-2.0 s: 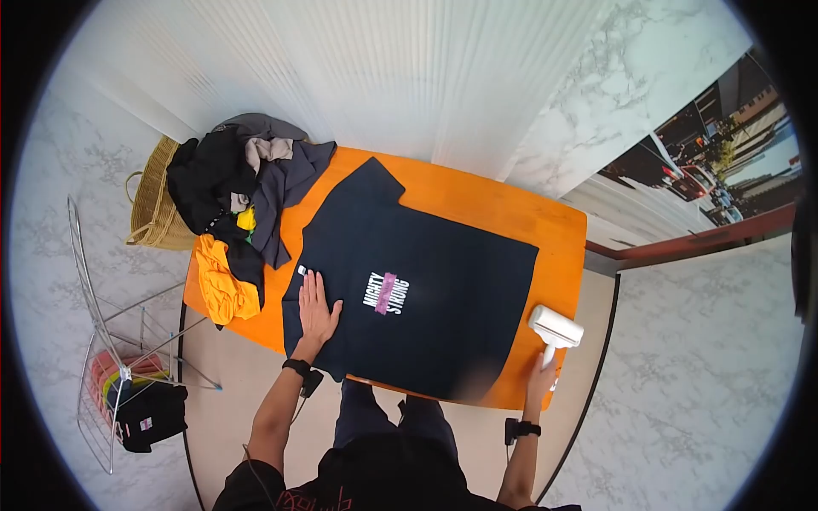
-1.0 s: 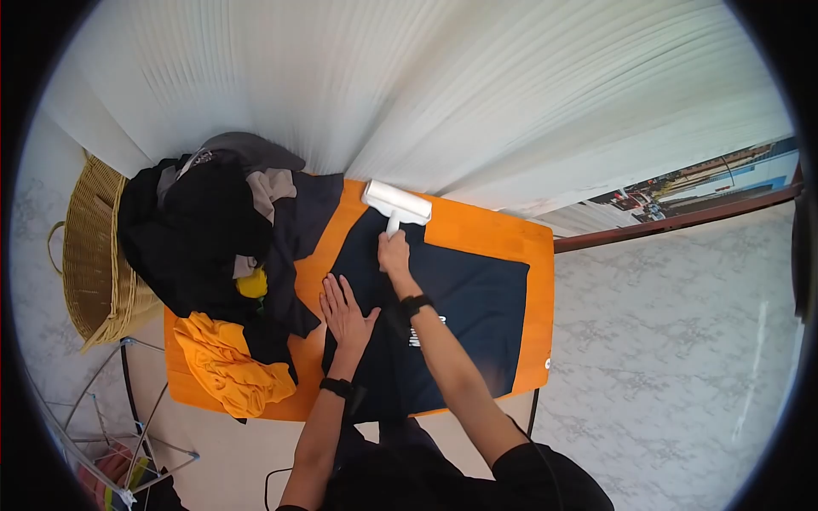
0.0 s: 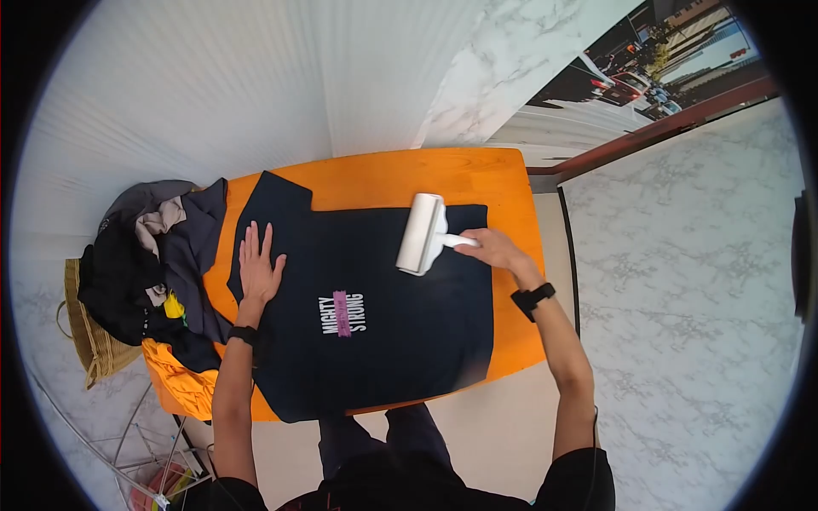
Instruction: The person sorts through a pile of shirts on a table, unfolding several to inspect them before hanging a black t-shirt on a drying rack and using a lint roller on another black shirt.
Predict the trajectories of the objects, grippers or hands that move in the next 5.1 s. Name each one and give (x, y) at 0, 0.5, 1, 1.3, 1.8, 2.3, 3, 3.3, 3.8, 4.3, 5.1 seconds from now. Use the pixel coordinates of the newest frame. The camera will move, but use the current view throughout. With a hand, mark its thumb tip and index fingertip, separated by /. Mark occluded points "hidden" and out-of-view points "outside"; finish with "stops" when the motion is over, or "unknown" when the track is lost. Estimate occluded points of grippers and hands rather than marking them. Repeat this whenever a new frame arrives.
white lint roller: (428, 236) (452, 249) (237, 276) (239, 281) (446, 280) (480, 280) (225, 315) (332, 314) (504, 297) (512, 196) (505, 182)
left hand: (282, 254)/(269, 224) (297, 294)/(268, 264) (347, 374)/(326, 341) (339, 372)/(311, 340) (311, 357)/(280, 334) (331, 371)/(298, 346) (375, 409)/(357, 382) (319, 392)/(282, 372) (315, 394)/(278, 371) unknown
right hand: (456, 249)/(461, 243) (482, 255)/(489, 256) (250, 275)/(268, 268) (255, 282)/(275, 274) (473, 284)/(483, 280) (507, 291)/(514, 287) (239, 319)/(256, 309) (352, 320)/(369, 308) (529, 303)/(537, 298) (518, 225)/(523, 226) (468, 306)/(477, 273)

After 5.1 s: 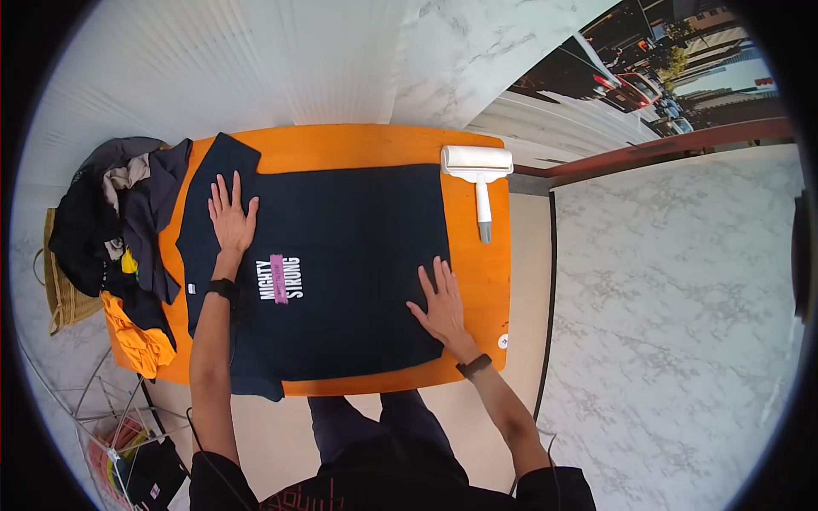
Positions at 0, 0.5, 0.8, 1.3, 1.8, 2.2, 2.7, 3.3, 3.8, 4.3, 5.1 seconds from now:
white lint roller: (478, 171) (478, 171) (478, 171) (478, 171) (478, 171) (478, 171) (469, 203) (204, 331) (198, 337) (399, 326) (246, 358)
left hand: (255, 198)/(234, 173) (238, 349)/(209, 336) (237, 350)/(209, 338) unknown
right hand: (414, 301)/(428, 266) (426, 337)/(436, 334) (435, 335)/(438, 332) (440, 341)/(453, 332) (419, 355)/(434, 324) (473, 232)/(501, 214) (478, 236)/(487, 232) (227, 338)/(239, 326) (218, 344)/(231, 331) (430, 336)/(440, 328) (272, 366)/(284, 357)

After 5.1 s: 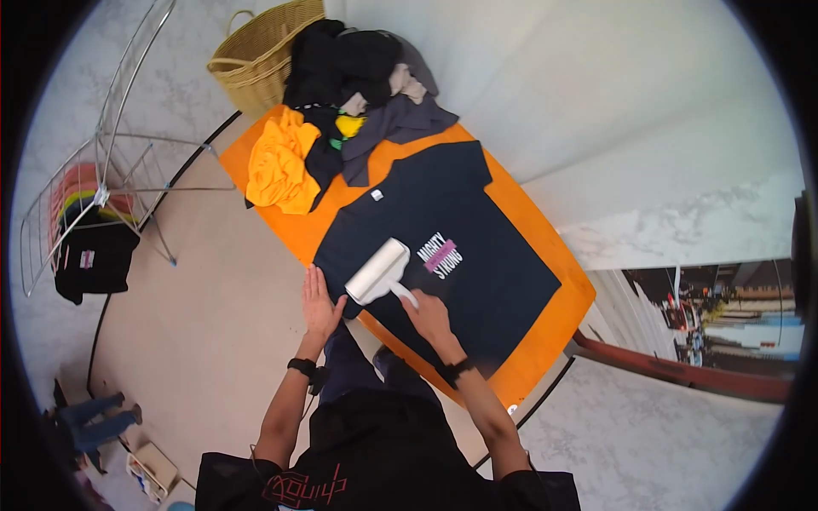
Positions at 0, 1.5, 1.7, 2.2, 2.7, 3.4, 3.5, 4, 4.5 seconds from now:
white lint roller: (383, 276) (552, 365) (566, 331) (571, 322) (571, 322) (571, 322) (571, 322) (572, 320) (384, 279)
black t-shirt with MIGHTY STRONG print: (452, 270) (452, 270) (452, 270) (448, 271) (461, 259) (479, 243) stops
left hand: (343, 297)/(317, 268) (372, 278)/(366, 243) (408, 238)/(410, 206) (457, 189)/(461, 164) unknown
right hand: (405, 298)/(413, 301) (541, 387)/(542, 390) (554, 349)/(555, 355) (524, 271)/(547, 264) unknown

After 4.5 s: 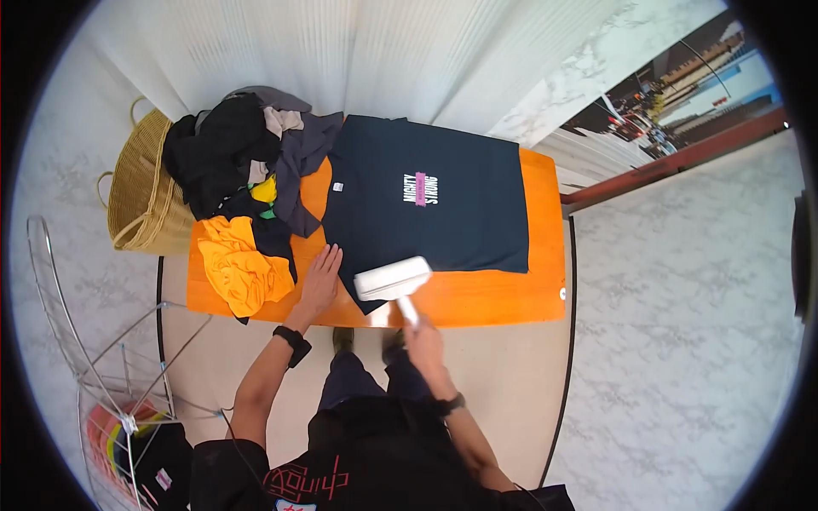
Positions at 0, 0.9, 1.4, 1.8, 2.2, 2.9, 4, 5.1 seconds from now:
white lint roller: (396, 284) (397, 281) (403, 282) (365, 216) (365, 139) (359, 255) (392, 134) (406, 289)
left hand: (333, 275)/(339, 252) (326, 280)/(336, 254) (352, 302)/(350, 273) (361, 322)/(355, 293) (362, 323)/(354, 293) (357, 325)/(353, 303) (364, 302)/(356, 272) (358, 306)/(352, 273)
right hand: (411, 320)/(420, 320) (395, 318)/(406, 323) (398, 325)/(407, 329) (363, 247)/(374, 252) (361, 162)/(372, 169) (361, 291)/(373, 293) (387, 158)/(396, 164) (404, 328)/(415, 326)

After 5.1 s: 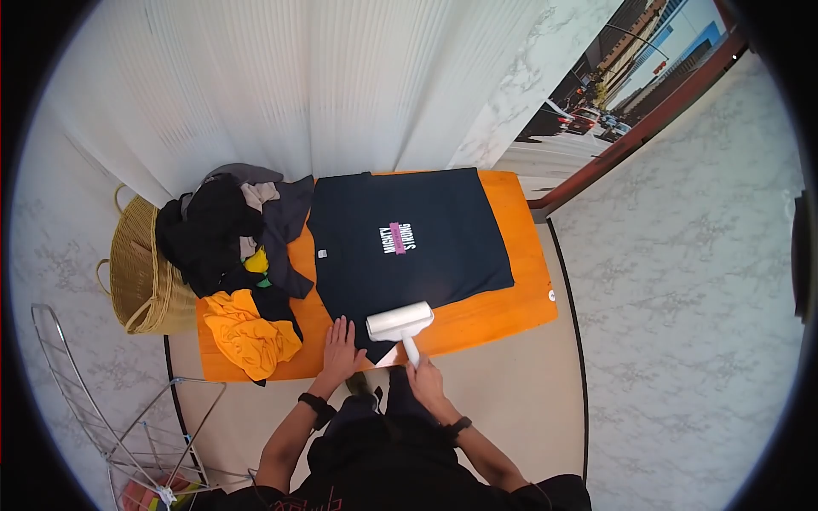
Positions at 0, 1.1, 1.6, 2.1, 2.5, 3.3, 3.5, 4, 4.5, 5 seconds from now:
white lint roller: (401, 327) (404, 255) (384, 177) (421, 277) (444, 326) (423, 190) (424, 175) (417, 190) (445, 232) (474, 318)
left hand: (363, 351)/(350, 323) (397, 342)/(387, 315) (398, 340)/(387, 316) (398, 346)/(388, 317) (404, 344)/(393, 314) (419, 341)/(410, 316) (420, 340)/(409, 316) (420, 338)/(409, 317) (420, 340)/(410, 317) (416, 344)/(408, 317)
right hand: (408, 362)/(417, 358) (407, 285)/(416, 286) (386, 200)/(394, 203) (429, 308)/(438, 308) (453, 358)/(462, 353) (426, 214)/(433, 217) (424, 198)/(432, 202) (421, 214)/(429, 217) (453, 259)/(460, 261) (481, 348)/(489, 347)

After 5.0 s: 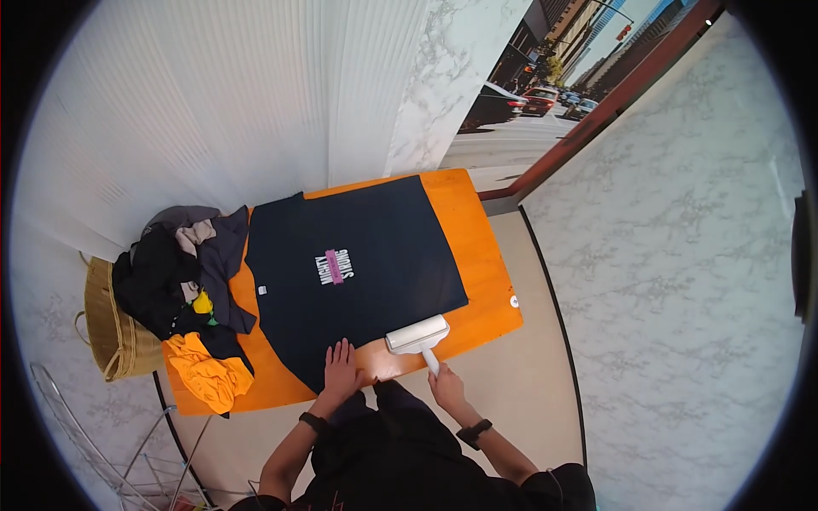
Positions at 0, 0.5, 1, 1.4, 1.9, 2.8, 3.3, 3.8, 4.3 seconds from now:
white lint roller: (421, 340) (420, 293) (395, 207) (394, 195) (437, 307) (431, 222) (415, 174) (451, 273) (464, 297)
left hand: (362, 371)/(351, 344) (405, 353)/(396, 324) (409, 351)/(404, 326) (410, 351)/(404, 326) (409, 354)/(399, 323) (428, 342)/(425, 316) (431, 341)/(425, 316) (431, 344)/(424, 315) (422, 343)/(411, 311)
right hand: (430, 372)/(440, 369) (425, 324)/(435, 324) (400, 233)/(409, 236) (401, 219)/(410, 222) (449, 337)/(457, 336) (437, 247)/(445, 250) (421, 196)/(429, 200) (465, 301)/(473, 300) (477, 331)/(484, 327)

